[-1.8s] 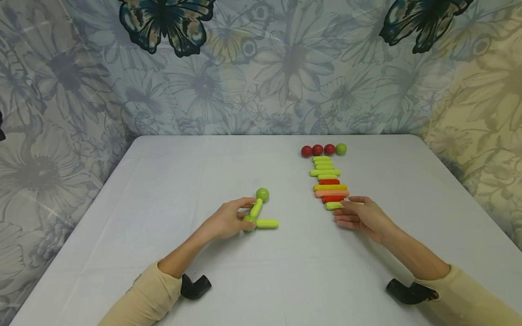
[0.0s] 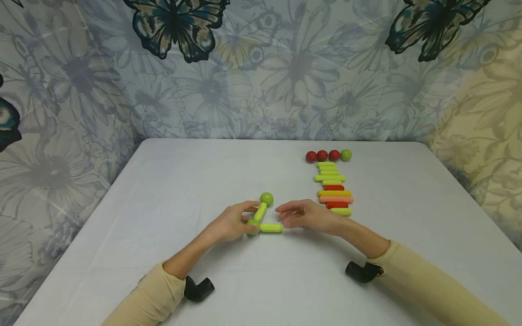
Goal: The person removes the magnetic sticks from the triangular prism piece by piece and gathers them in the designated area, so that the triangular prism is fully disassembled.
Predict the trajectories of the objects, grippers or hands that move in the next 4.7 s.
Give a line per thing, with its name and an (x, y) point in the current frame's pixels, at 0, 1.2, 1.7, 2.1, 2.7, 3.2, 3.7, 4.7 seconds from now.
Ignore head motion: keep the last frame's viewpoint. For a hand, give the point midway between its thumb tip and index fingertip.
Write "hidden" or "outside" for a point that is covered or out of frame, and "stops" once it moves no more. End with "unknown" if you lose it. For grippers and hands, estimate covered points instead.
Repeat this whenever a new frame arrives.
short lime green magnetic stick: (272, 228) (271, 228) (278, 220) (295, 206) (316, 199) (326, 207) (334, 218) (341, 219)
right hand: (287, 219) (270, 228) (279, 218) (296, 204) (321, 191) (332, 199) (345, 211) (357, 220)

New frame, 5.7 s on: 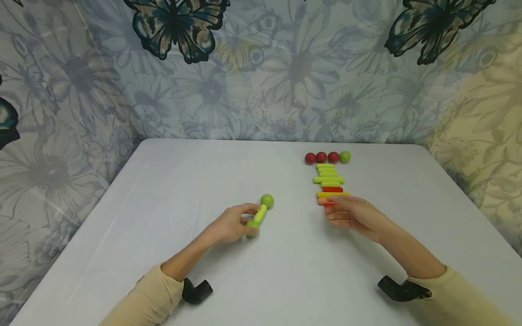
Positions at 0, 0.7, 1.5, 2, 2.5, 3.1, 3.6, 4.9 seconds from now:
green magnetic ball: (267, 201) (267, 201) (271, 198) (276, 192) (290, 188) (305, 184) (325, 175) (357, 162)
right hand: (335, 201) (286, 197) (275, 197) (282, 188) (297, 181) (312, 178) (335, 173) (369, 159)

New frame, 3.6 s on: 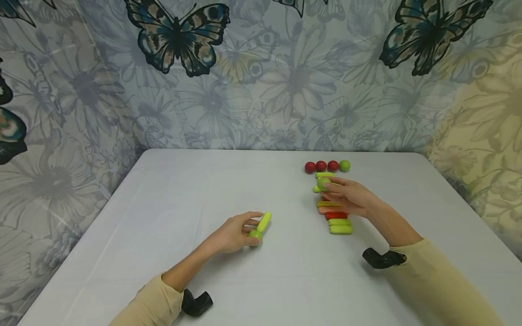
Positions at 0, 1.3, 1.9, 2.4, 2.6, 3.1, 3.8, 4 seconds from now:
green magnetic ball: (324, 184) (357, 171) (355, 167) stops
right hand: (335, 181) (369, 168) (368, 165) (368, 163) (369, 162) (379, 152) (321, 184) (302, 203)

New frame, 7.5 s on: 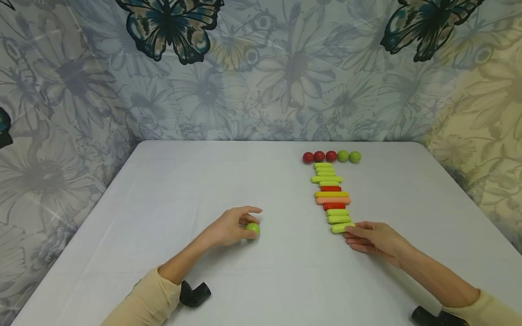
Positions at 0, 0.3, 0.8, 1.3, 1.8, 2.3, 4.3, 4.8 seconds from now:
green magnetic ball: (253, 231) (253, 231) (255, 230) (286, 172) (284, 158) (293, 151) (360, 120) (360, 120)
left hand: (267, 224) (267, 224) (268, 220) (271, 177) (278, 158) (295, 153) (304, 143) (272, 147)
right hand: (357, 229) (358, 229) (360, 225) (360, 225) (361, 226) (361, 225) (389, 177) (413, 145)

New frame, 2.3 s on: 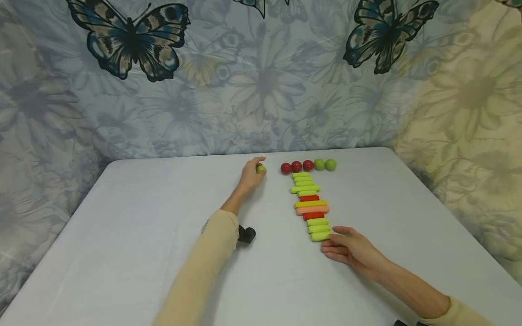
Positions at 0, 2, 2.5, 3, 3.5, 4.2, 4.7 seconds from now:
green magnetic ball: (261, 170) (322, 137) (322, 137) (322, 137) (360, 137) (344, 145) (345, 150)
left hand: (272, 164) (281, 154) (249, 160) (212, 167) (204, 171) (207, 175) (208, 178)
right hand: (340, 232) (362, 182) (382, 150) (389, 149) (385, 149) (352, 157) (348, 158)

